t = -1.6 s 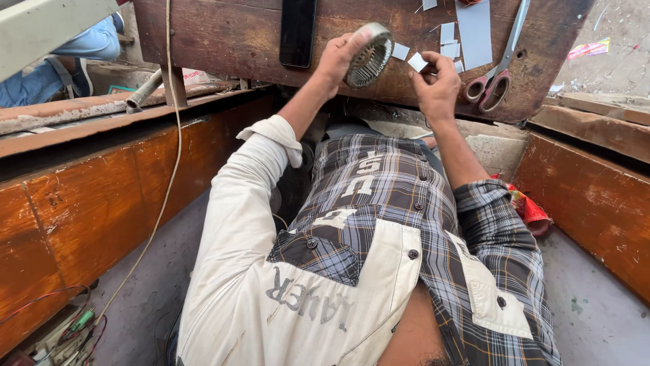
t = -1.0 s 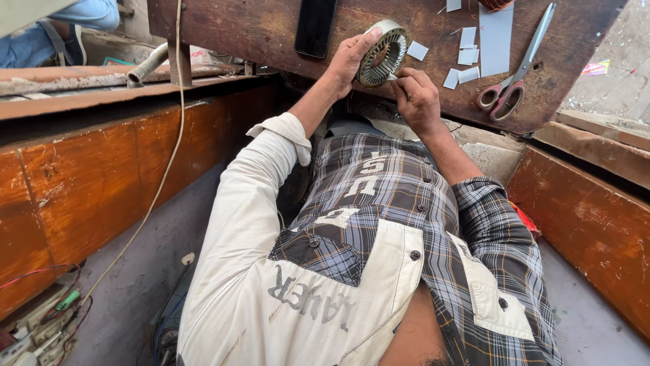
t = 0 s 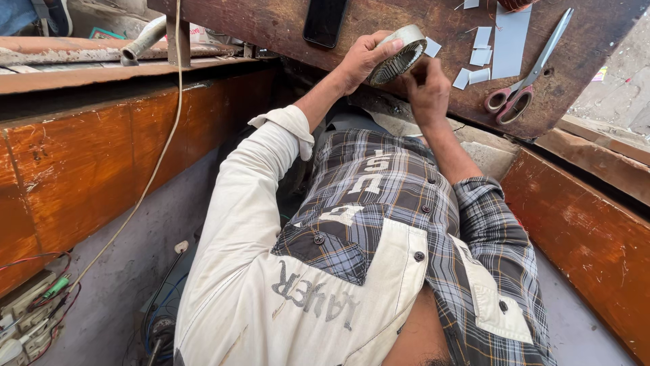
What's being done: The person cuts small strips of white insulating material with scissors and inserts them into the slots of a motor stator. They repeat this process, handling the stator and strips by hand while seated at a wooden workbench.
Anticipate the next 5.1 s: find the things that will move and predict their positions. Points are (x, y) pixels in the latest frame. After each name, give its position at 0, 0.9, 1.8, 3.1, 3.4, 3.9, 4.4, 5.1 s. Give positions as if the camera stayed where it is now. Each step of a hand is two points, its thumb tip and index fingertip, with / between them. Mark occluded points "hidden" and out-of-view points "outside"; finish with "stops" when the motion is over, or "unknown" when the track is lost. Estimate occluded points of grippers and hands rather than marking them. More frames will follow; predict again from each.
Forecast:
metal motor stator: (398, 56) (397, 59) (413, 53) (399, 55) (401, 56) (408, 64) (418, 68) (419, 61)
left hand: (398, 43)/(406, 43) (399, 49)/(406, 50) (416, 63)/(411, 59) (395, 36)/(406, 29) (397, 41)/(410, 31) (411, 65)/(405, 34) (417, 83)/(398, 35) (427, 73)/(410, 57)
right hand: (403, 70)/(417, 65) (400, 77)/(428, 43) (403, 79)/(427, 63) (400, 81)/(432, 43) (400, 79)/(433, 47) (403, 84)/(434, 52) (414, 85)/(440, 59) (477, 55)/(490, 48)

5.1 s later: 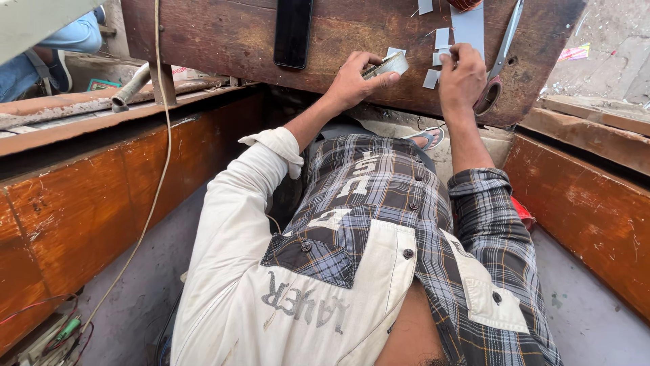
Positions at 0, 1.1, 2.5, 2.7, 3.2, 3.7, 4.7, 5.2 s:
metal motor stator: (387, 68) (366, 61) (376, 71) (378, 70) (374, 64) (368, 63) (370, 62) (364, 61)
small white insulation strip: (438, 59) (438, 59) (438, 59) (438, 59) (447, 51) (394, 82) (373, 64) (371, 83)
left hand: (394, 78)/(380, 65) (350, 43)/(363, 53) (373, 65)/(366, 77) (378, 61)/(374, 76) (373, 47)/(377, 62) (356, 39)/(369, 49) (367, 45)/(378, 63) (353, 39)/(365, 58)
right hand: (442, 56)/(453, 48) (378, 85)/(384, 89) (396, 79)/(408, 68) (439, 76)/(447, 63) (441, 56)/(456, 44) (409, 78)/(410, 69) (378, 72)/(384, 66) (379, 90)/(384, 90)

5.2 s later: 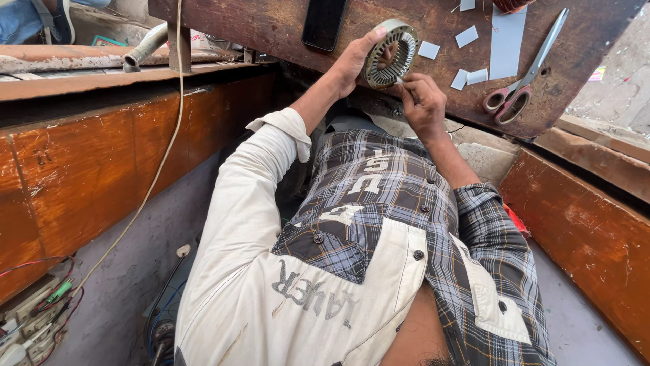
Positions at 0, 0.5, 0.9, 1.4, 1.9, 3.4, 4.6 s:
metal motor stator: (390, 55) (387, 56) (393, 62) (400, 65) (403, 65) (392, 58) (395, 60)
small white insulation strip: (466, 37) (466, 37) (466, 37) (466, 37) (460, 43) (401, 74) hidden
left hand: (381, 31)/(391, 51) (374, 37)/(381, 59) (385, 48)/(393, 57) (404, 55)/(406, 55) (407, 62)/(407, 59) (387, 37)/(396, 44) (394, 50)/(397, 49)
right hand: (401, 87)/(407, 88) (396, 89)/(405, 75) (403, 81)/(411, 73) (440, 60)/(452, 52) (469, 42)/(471, 35) (401, 75)/(407, 78) (433, 60)/(441, 45)

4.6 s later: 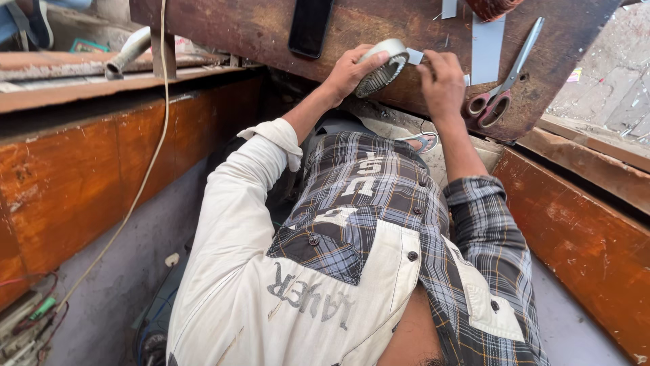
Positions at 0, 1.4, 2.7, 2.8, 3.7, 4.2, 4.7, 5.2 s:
metal motor stator: (382, 67) (384, 65) (381, 67) (382, 67) (337, 60) (381, 55) (393, 64) (386, 60)
small white insulation strip: (414, 56) (393, 69) (391, 87) (390, 87) hidden hidden hidden hidden
left hand: (381, 58)/(383, 56) (388, 53)/(392, 71) (377, 50)/(378, 70) (380, 50)/(379, 69) (338, 55)/(340, 49) (390, 47)/(389, 46) (401, 62)/(396, 55) (399, 54)/(394, 54)
right hand: (418, 66)/(426, 52) (394, 77)/(401, 75) (384, 95)/(394, 84) (392, 93)/(397, 84) (404, 115)/(403, 107) (409, 126)/(407, 119) (424, 91)/(436, 77) (407, 98)/(430, 76)

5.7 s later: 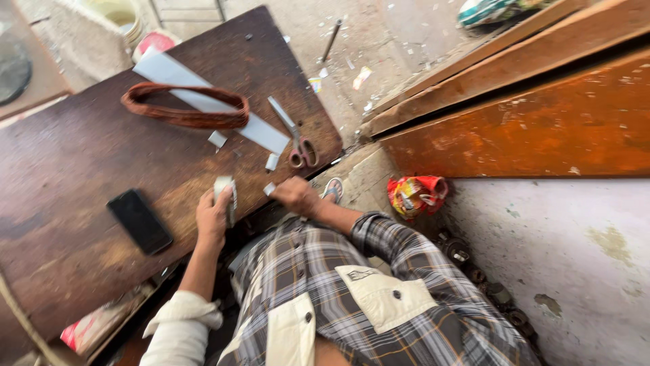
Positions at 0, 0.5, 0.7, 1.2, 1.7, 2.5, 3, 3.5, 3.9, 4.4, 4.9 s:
metal motor stator: (225, 200) (232, 182) (235, 186) (221, 194) (220, 192) (223, 193) (223, 194) (227, 194) (225, 184) (231, 172) (206, 174)
small white insulation strip: (217, 139) (217, 139) (217, 139) (217, 139) (217, 139) (217, 139) (217, 139) (217, 139) (217, 139) (217, 139) (181, 137)
small white insulation strip: (269, 188) (266, 161) (254, 176) (225, 208) (224, 205) (227, 206) (228, 206) hidden hidden hidden hidden
left hand: (228, 187)/(231, 194) (236, 185)/(236, 180) (241, 185)/(240, 187) (205, 183)/(221, 184) (201, 184)/(221, 183) (203, 183)/(222, 182) (211, 182)/(225, 182) (217, 182)/(227, 181) (226, 177)/(234, 183) (237, 173)/(237, 172) (217, 180)/(212, 174)
right hand: (277, 193)/(271, 192) (280, 154)/(281, 151) (269, 172)/(271, 169) (246, 203)/(245, 201) (239, 197)/(243, 195) (247, 197)/(241, 191) (244, 199)/(240, 195) (243, 194)/(247, 182) (276, 155)/(274, 143) (242, 142)/(242, 131) (187, 138)/(190, 125)

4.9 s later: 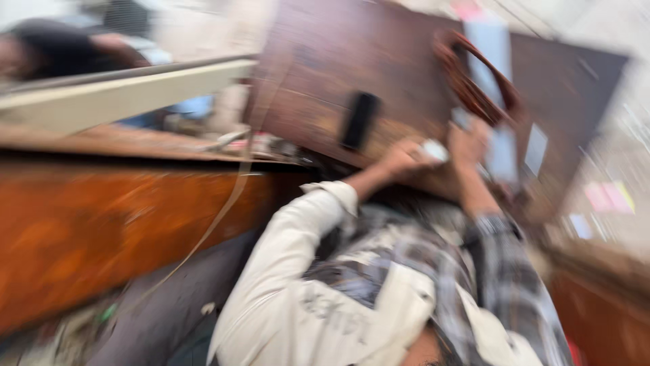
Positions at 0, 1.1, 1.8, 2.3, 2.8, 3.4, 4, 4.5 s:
metal motor stator: (433, 153) (438, 178) (421, 164) (426, 157) (428, 160) (428, 161) stops
small white insulation strip: (460, 118) (464, 150) (443, 186) (429, 172) (427, 170) (432, 170) hidden hidden
left hand: (435, 164)/(433, 157) (444, 184)/(441, 179) (429, 140)/(436, 150) (426, 136)/(433, 147) (428, 140)/(434, 151) (431, 139)/(436, 152) (436, 143)/(440, 154) (442, 153)/(441, 164)
right hand: (452, 120)/(465, 116) (467, 148)/(475, 147) (452, 189)/(458, 185) (433, 180)/(437, 180) (432, 176)/(436, 179) (434, 171)/(438, 175) (436, 177)/(438, 175) (439, 177)/(455, 170)

